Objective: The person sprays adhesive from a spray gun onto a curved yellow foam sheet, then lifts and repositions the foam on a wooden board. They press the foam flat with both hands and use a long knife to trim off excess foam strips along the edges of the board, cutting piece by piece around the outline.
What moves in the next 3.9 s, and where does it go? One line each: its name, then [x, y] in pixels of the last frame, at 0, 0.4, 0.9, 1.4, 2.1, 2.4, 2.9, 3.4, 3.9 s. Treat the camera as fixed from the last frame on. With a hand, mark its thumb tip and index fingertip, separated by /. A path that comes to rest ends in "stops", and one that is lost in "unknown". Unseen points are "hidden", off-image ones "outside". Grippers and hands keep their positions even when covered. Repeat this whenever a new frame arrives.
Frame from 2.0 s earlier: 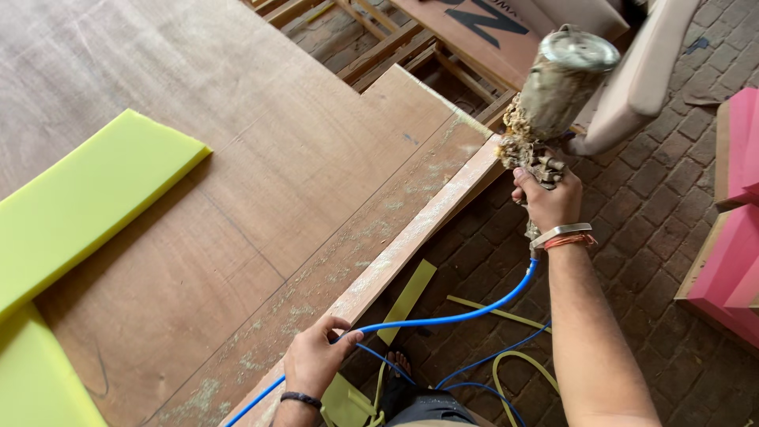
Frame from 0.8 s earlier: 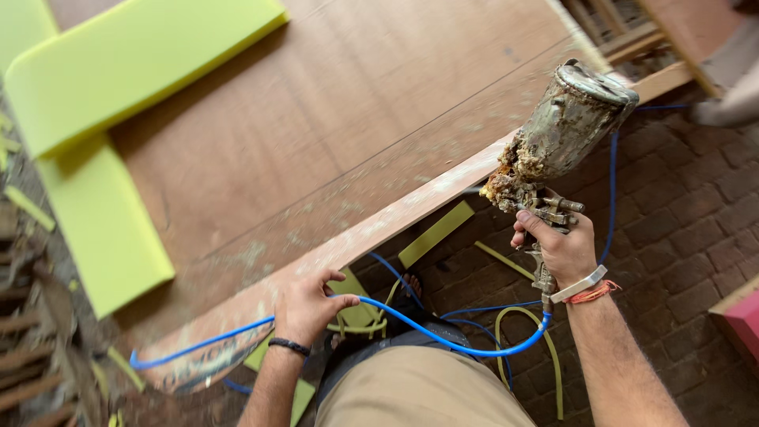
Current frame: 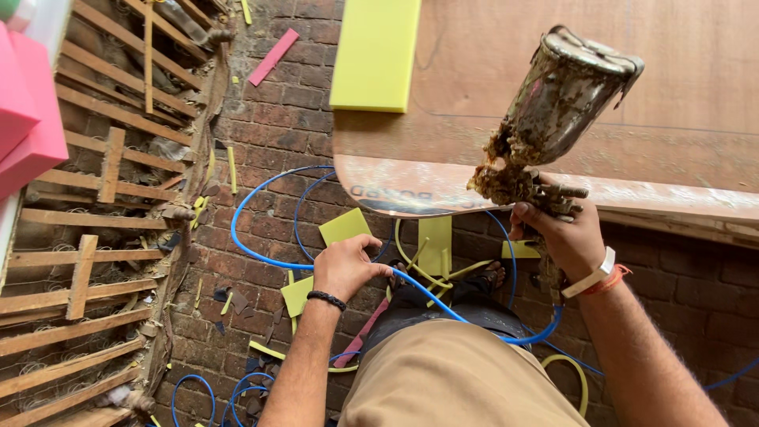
glue-crusted metal spray gun: [546, 136] [492, 141] [495, 178] [530, 129] [697, 192] outside outside outside outside
blue air hose: [433, 299] [382, 302] [385, 306] [403, 287] [501, 317] [553, 321] [705, 331] outside [644, 290]
left hand: [391, 274]/[376, 247] [342, 270]/[331, 244] [363, 283]/[357, 255] [355, 259]/[345, 236] [453, 266]/[447, 233] [493, 262]/[485, 230] [598, 260]/[587, 232] [607, 257]/[585, 242] [543, 234]/[522, 214]
right hand: [518, 206]/[519, 202] [460, 208]/[461, 189] [471, 246]/[475, 218] [490, 197]/[506, 165] [631, 247]/[650, 217] [725, 251]/[738, 231] outside outside outside

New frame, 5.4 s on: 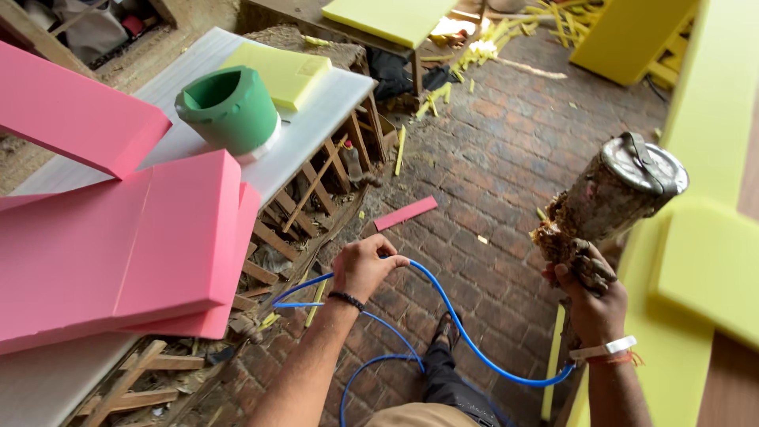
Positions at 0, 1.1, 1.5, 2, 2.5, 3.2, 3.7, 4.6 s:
glue-crusted metal spray gun: [599, 213] outside outside [311, 10] [312, 17] stops
blue air hose: [457, 320] [413, 98] [385, 83] [373, 99] [360, 134] stops
long yellow foam sheet: [415, 19] [415, 19] [415, 19] [415, 19] [415, 19] outside outside outside
left hand: [407, 259]/[390, 256] [361, 61]/[362, 67] [333, 61]/[335, 67] [345, 63]/[347, 69] [389, 38]/[392, 42] [460, 23]/[440, 6] outside [445, 79]/[430, 78]
right hand: [563, 268]/[575, 240] outside [324, 29]/[321, 17] [329, 38]/[323, 22] outside/[459, 9] outside outside outside

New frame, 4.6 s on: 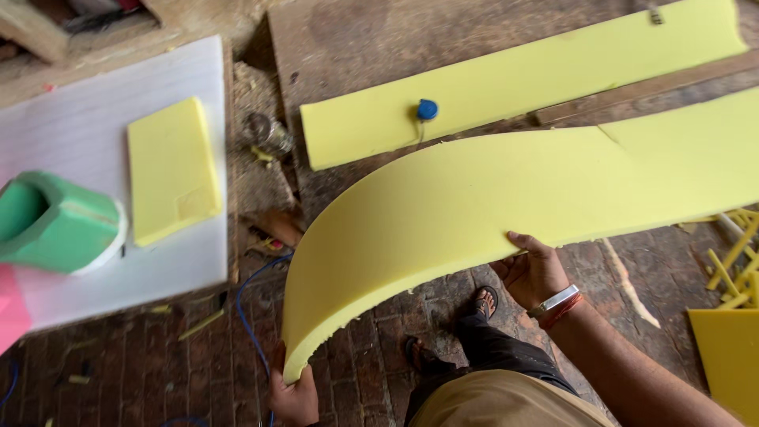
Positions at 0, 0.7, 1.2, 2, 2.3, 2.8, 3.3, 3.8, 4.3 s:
long yellow foam sheet: [498, 196] outside outside outside outside outside outside outside outside
left hand: [301, 358]/[282, 345] outside outside outside outside outside outside outside outside
right hand: [513, 232]/[502, 230] outside outside outside outside outside outside outside outside

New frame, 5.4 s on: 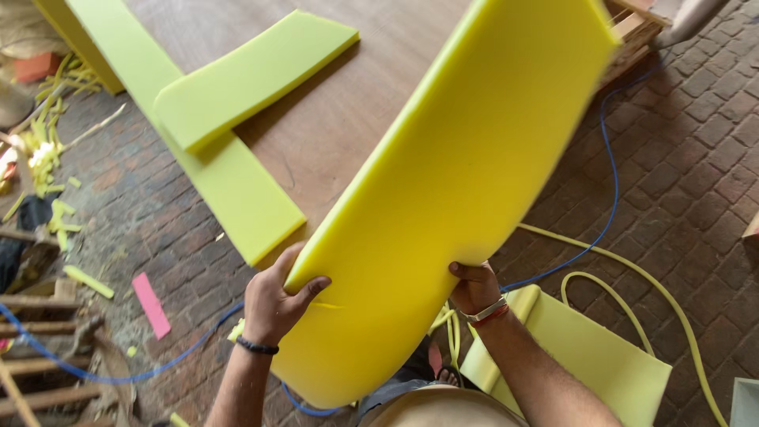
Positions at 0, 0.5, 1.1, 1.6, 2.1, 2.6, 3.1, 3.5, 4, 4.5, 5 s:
long yellow foam sheet: [439, 213] [359, 168] [470, 106] [440, 151] [487, 98] [507, 119] [520, 131] [510, 113] [495, 114] [463, 137] [444, 145]
left hand: [324, 277]/[306, 248] [223, 237]/[220, 218] [344, 152]/[332, 159] [328, 231]/[312, 246] [368, 126]/[358, 141] [384, 193]/[380, 206] [391, 225]/[381, 238] [407, 189]/[396, 209] [423, 149]/[404, 167] [426, 143]/[405, 157] [393, 159]/[374, 169]
right hand: [450, 262]/[444, 238] [505, 83]/[480, 75] outside/[596, 6] [511, 52]/[511, 58] outside [585, 43]/[583, 39] [596, 50]/[596, 44] [572, 41]/[573, 20] [540, 68]/[529, 50] [492, 117]/[470, 105] [456, 130]/[440, 108]

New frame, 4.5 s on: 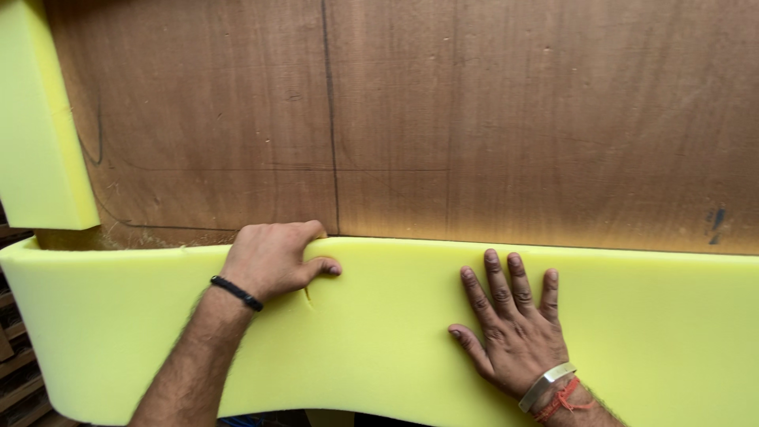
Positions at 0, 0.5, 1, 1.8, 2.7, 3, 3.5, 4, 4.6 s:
long yellow foam sheet: [379, 326] [339, 319] [316, 315] [318, 312] [243, 289] [191, 300] [127, 309] [80, 309] [86, 308]
left hand: [342, 268]/[314, 243] [271, 258]/[245, 239] [283, 248]/[264, 233] [299, 244]/[282, 237] [80, 259]/[38, 247] [58, 220]/[26, 181] [34, 259]/[18, 228] [17, 268]/outside [46, 255]/[9, 228]
right hand: [457, 332]/[470, 269] [397, 293]/[424, 229] [354, 235]/[364, 233] [353, 237]/[361, 228] [269, 234]/[265, 184] [171, 253]/[179, 204] [170, 268]/[195, 227] [125, 276]/[149, 225] [130, 267]/[144, 231]

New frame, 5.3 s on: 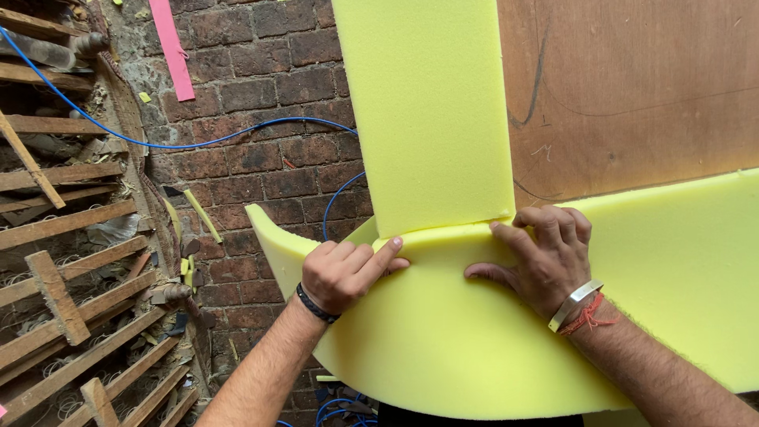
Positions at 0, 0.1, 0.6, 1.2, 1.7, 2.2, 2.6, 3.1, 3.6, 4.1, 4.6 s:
long yellow foam sheet: [510, 320] [505, 319] [503, 319] [504, 314] [544, 304] [581, 302] [572, 264] [622, 235] [730, 249] outside outside
left hand: [401, 259]/[397, 236] [401, 257]/[395, 233] [405, 257]/[389, 238] [402, 252]/[357, 221] [423, 248]/[392, 206] [491, 225]/[463, 159] [506, 279]/[474, 215] [444, 238]/[392, 195] [620, 278]/[607, 201] [701, 303]/[709, 219] outside
right hand: [472, 273]/[496, 226] [469, 272]/[498, 220] [452, 273]/[467, 220] [435, 263]/[433, 231] [545, 229]/[566, 191] [529, 208]/[551, 150] [508, 187]/[520, 126] [506, 278]/[498, 220] [690, 235]/[726, 167] outside outside

